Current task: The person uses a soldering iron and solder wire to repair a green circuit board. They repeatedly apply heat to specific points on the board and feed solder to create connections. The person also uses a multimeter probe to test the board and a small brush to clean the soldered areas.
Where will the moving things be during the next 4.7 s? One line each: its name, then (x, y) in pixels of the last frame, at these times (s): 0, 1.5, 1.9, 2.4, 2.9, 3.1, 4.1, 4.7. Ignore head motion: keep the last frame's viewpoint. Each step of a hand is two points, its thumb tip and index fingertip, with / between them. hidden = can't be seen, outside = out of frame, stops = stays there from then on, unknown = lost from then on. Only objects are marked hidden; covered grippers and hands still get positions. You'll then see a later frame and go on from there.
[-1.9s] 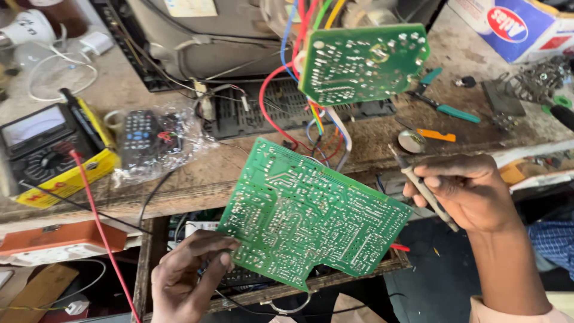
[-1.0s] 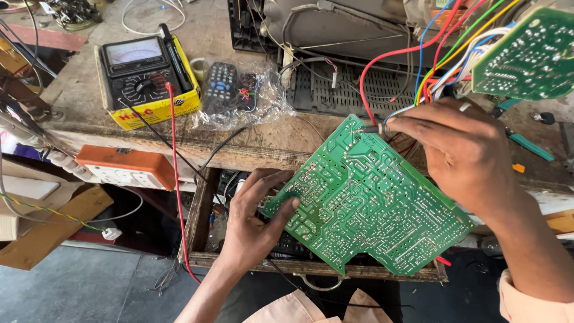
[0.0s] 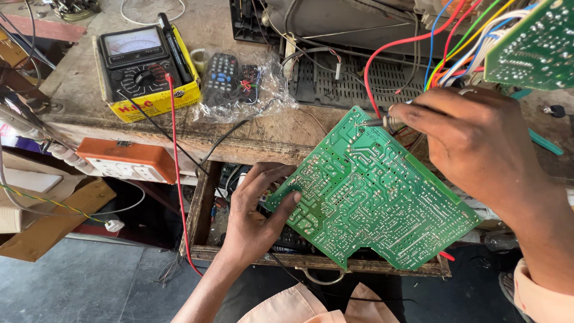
slim gray-handled pointed tool: (408, 119) outside (560, 141) (545, 128) (555, 123) outside (436, 127) (434, 124)
left hand: (298, 196)/(292, 168) (283, 184)/(274, 167) (279, 186)/(271, 172) (279, 185)/(271, 168) (278, 187)/(271, 171) (281, 188)/(273, 171) (291, 194)/(290, 172) (290, 193)/(289, 173)
right hand: (432, 123)/(401, 110) (559, 155)/(565, 147) (522, 136)/(521, 134) (507, 132)/(511, 141) (517, 128)/(514, 134) (548, 136)/(532, 136) (418, 134)/(422, 122) (417, 130)/(416, 122)

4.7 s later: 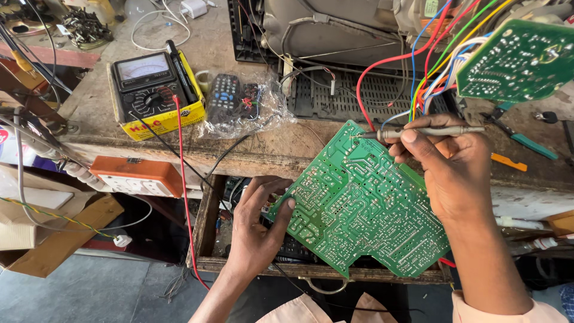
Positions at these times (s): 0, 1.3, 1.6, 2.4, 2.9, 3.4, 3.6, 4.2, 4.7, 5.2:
large green circuit board: (361, 203) (361, 203) (362, 203) (363, 202) (365, 203) (389, 204) (386, 205) (382, 214) (374, 219) (378, 216)
slim gray-handled pointed tool: (423, 132) (419, 158) (418, 161) (416, 162) (413, 162) (473, 173) (564, 183) (513, 151) (527, 155) (527, 155)
left hand: (290, 202)/(289, 183) (290, 202)/(289, 183) (290, 203)/(290, 184) (292, 202)/(291, 183) (295, 201)/(295, 184) (331, 160)/(329, 130) (341, 146)/(355, 123) (328, 162)/(339, 139) (324, 171)/(328, 143) (331, 170)/(333, 139)
right hand: (408, 138)/(407, 130) (404, 163)/(400, 153) (409, 167)/(407, 156) (413, 170)/(416, 159) (414, 170)/(416, 159) (481, 187)/(489, 182) (568, 195)/outside (525, 158)/(525, 145) outside outside

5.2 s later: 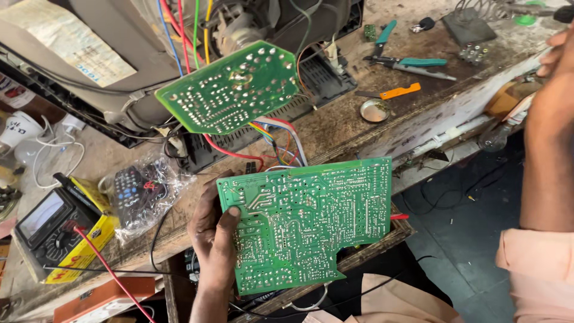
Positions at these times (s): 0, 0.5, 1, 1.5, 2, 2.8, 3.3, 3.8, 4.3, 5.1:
black-handled soldering iron: (556, 13) (505, 171) (455, 188) (451, 186) (442, 182) (430, 125) (398, 127) (412, 127) (426, 202) (444, 190)
right hand: (570, 44)/(554, 44) (556, 185)/(539, 181) (490, 195)/(491, 187) (485, 194)/(488, 182) (480, 186)/(479, 180) (445, 128)/(442, 108) (429, 133)/(416, 116) (443, 133)/(441, 121) (464, 208)/(471, 219) (497, 206)/(494, 193)

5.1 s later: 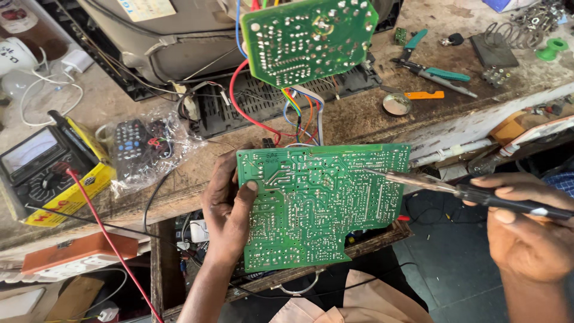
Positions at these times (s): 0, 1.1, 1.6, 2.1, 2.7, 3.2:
black-handled soldering iron: (471, 193) (362, 190) (361, 189) (353, 197) (356, 198) (366, 190)
left hand: (254, 183)/(247, 154) (252, 195)/(248, 158) (250, 196)/(247, 158) (250, 197)/(247, 158) (251, 196)/(249, 158) (255, 195)/(249, 159)
right hand: (506, 217)/(506, 205) (384, 205)/(398, 192) (378, 200)/(388, 188) (375, 212)/(386, 196) (374, 213)/(387, 200) (392, 209)/(405, 196)

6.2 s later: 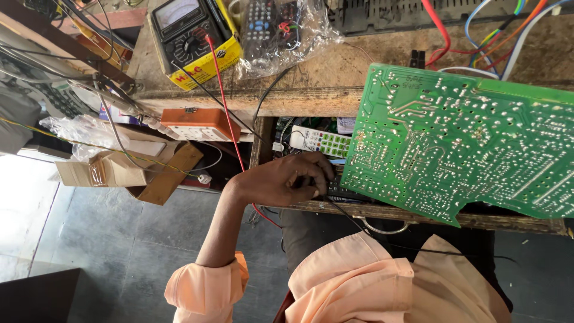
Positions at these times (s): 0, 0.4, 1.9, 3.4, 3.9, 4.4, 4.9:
short thin piece of wire: hidden hidden (367, 222) (453, 297) (473, 306) (478, 304) (488, 312)
left hand: (312, 195)/(321, 196) (316, 202)/(320, 197) (356, 219)/(356, 220) (422, 312)/(424, 306) outside/(459, 313) outside/(448, 307) outside

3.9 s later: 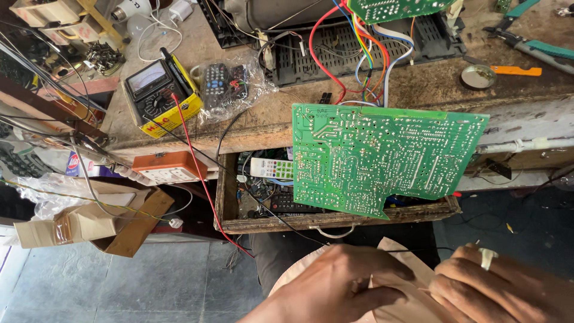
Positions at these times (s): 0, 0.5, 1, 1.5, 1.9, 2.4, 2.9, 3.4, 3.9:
short thin piece of wire: (416, 287) (423, 287) (428, 290) (402, 265) (407, 245) (467, 212) (486, 68) (470, 75) hidden
left hand: (393, 302)/(397, 284) (412, 296)/(394, 287) (412, 301)/(415, 294) (396, 269)/(382, 269) (396, 250)/(369, 257) (449, 214)/(449, 209) (480, 65)/(467, 61) (462, 73)/(454, 70) (458, 75)/(453, 72)
right hand: (447, 304)/(443, 284) (451, 305)/(439, 286) (459, 302)/(449, 284) (436, 280)/(433, 262) (430, 252)/(439, 213) (503, 218)/(526, 202) (547, 85)/(573, 76) outside outside

